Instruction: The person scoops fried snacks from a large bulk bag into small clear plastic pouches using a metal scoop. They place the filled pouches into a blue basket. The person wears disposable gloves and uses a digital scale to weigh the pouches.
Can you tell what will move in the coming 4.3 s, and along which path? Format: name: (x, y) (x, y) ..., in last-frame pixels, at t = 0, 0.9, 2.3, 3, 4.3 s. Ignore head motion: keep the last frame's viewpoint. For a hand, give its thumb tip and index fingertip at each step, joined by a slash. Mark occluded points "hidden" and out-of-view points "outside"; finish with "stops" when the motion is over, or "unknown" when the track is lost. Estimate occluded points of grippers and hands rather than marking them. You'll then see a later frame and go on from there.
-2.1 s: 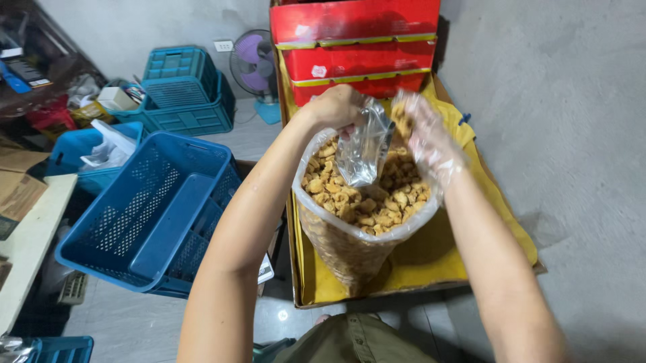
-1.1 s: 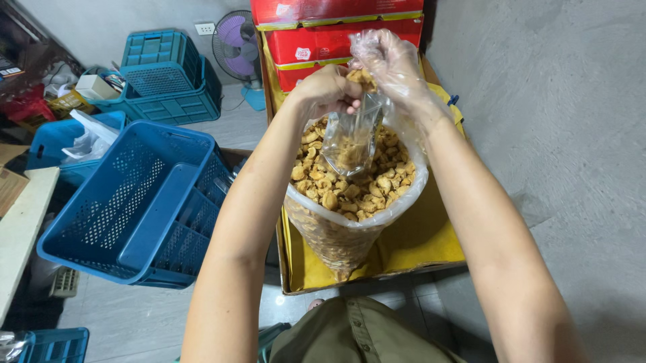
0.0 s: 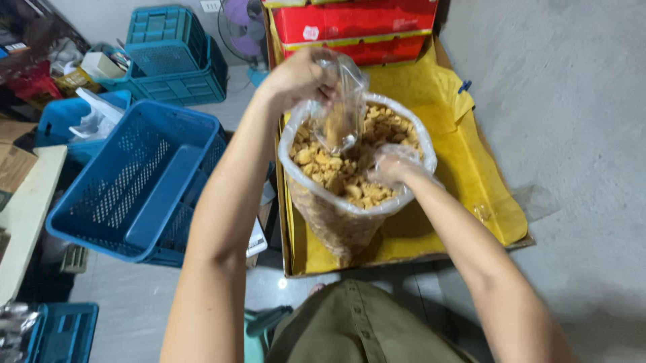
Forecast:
clear and silver snack pouch: (339, 105) (329, 106) (367, 122) (361, 122) (330, 93)
handful of fried snacks: hidden (384, 148) (374, 60) hidden hidden
left hand: (334, 85)/(337, 59) (325, 86)/(324, 54) (364, 93)/(360, 68) (360, 90)/(360, 74) (325, 53)/(326, 64)
right hand: (368, 181)/(377, 173) (368, 144)/(369, 146) (357, 18)/(350, 37) (354, 47)/(357, 62) (346, 173)/(338, 157)

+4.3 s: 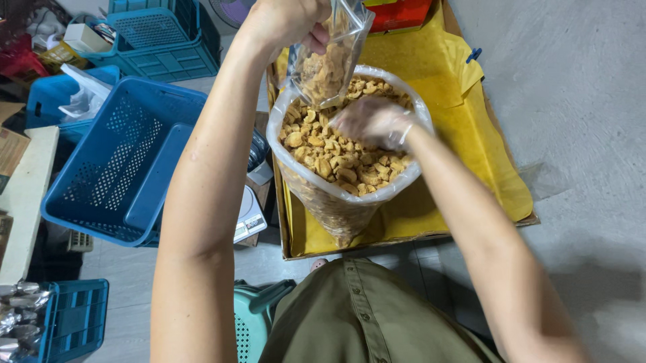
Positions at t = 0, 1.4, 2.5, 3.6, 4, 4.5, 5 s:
clear and silver snack pouch: (329, 55) (321, 56) (338, 76) (328, 81) (326, 80) (328, 72) (328, 69)
left hand: (322, 7)/(324, 21) (306, 12)/(305, 20) (331, 32)/(336, 14) (323, 40)/(328, 21) (319, 34)/(320, 35) (324, 21)/(316, 25) (324, 23)/(323, 7)
right hand: (348, 145)/(340, 128) (340, 137)/(339, 138) (367, 55)/(366, 59) (361, 149)/(360, 150) (423, 123)/(423, 129) (359, 140)/(357, 114) (342, 153)/(348, 136)

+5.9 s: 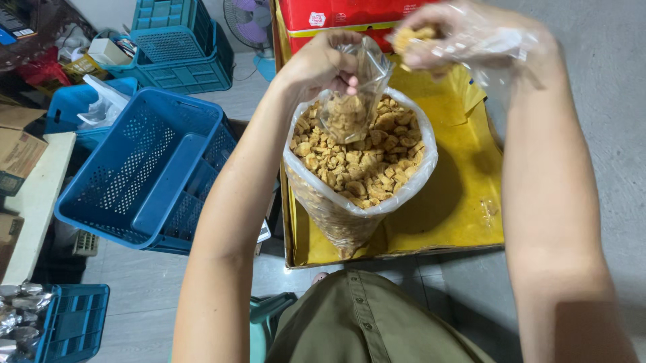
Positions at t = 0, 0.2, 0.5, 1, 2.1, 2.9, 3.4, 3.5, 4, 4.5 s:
clear and silver snack pouch: (353, 96) (367, 109) (363, 106) (357, 104) (342, 99) (330, 92) (223, 143) (208, 151) (235, 206) (227, 208)
handful of fried snacks: (414, 40) (383, 43) (372, 28) hidden hidden hidden hidden hidden hidden hidden
left hand: (358, 66)/(360, 41) (369, 71)/(367, 52) (365, 71)/(370, 52) (349, 70)/(360, 54) (335, 69)/(342, 45) (312, 52)/(320, 37) unknown
right hand: (408, 71)/(398, 48) (368, 73)/(355, 41) (344, 39)/(352, 24) (375, 30)/(364, 25) (381, 136)/(377, 130) (377, 90)/(372, 74) (351, 167)/(342, 136) (350, 174)/(341, 145) (352, 188)/(347, 164) (336, 176)/(336, 157)

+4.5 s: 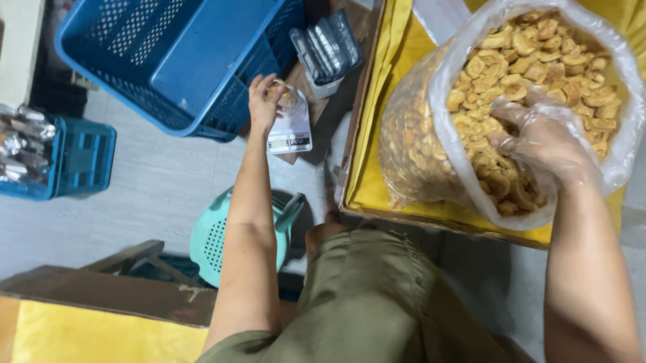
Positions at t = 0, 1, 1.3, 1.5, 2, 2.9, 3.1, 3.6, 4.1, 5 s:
clear and silver snack pouch: (287, 100) (303, 110) (303, 110) (303, 110) (306, 86) (336, 21) outside outside outside outside
left hand: (282, 88)/(277, 77) (373, 122)/(377, 101) (397, 135)/(399, 111) (408, 137)/(406, 111) (298, 84)/(288, 54) (290, 20)/(301, 14) outside outside outside outside
right hand: (489, 136)/(495, 104) (404, 133)/(398, 112) (439, 148)/(434, 125) (472, 148)/(471, 124) (584, 112)/(582, 88) (571, 114)/(564, 102) (552, 115)/(547, 99) (617, 76)/(619, 61) outside outside

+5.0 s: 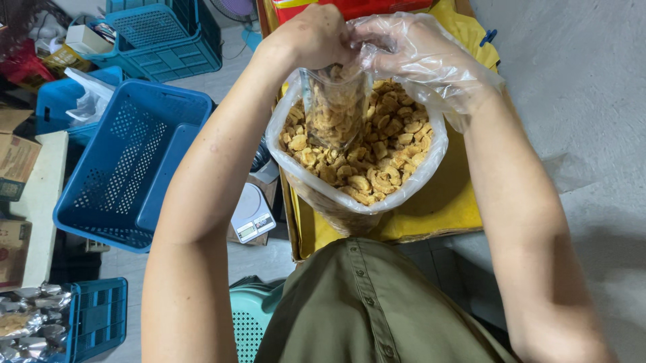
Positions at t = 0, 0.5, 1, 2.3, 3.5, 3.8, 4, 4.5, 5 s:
clear and silver snack pouch: (336, 101) (340, 99) (346, 99) (339, 114) (169, 111) (93, 140) (126, 168) (206, 230) (213, 237)
left hand: (349, 58)/(344, 49) (336, 64)/(337, 59) (353, 80)/(341, 58) (346, 58)/(344, 42) unknown
right hand: (360, 63)/(349, 32) (364, 64)/(349, 36) (365, 74)/(357, 23) (353, 50)/(359, 49) (198, 48)/(193, 46) (132, 107)/(125, 106) (153, 149)/(143, 148) (207, 214)/(202, 215) (193, 194)/(186, 195)

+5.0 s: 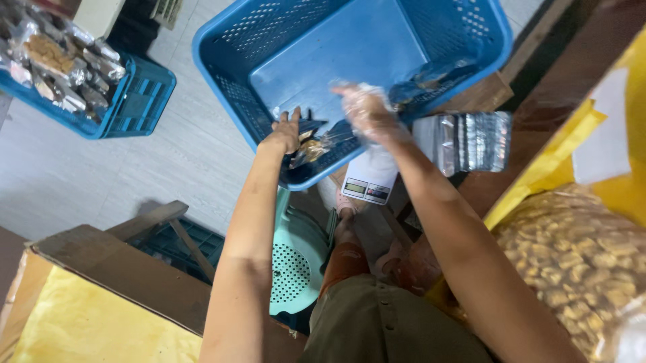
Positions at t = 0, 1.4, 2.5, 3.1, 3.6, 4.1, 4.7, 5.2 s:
clear and silver snack pouch: (312, 146) (340, 180) stops
empty silver foil pouch: hidden (476, 120) outside outside outside outside outside outside
left hand: (297, 139)/(297, 105) (471, 121)/(466, 116) outside outside outside outside outside outside
right hand: (341, 99)/(329, 88) (645, 203)/outside outside outside outside outside outside outside

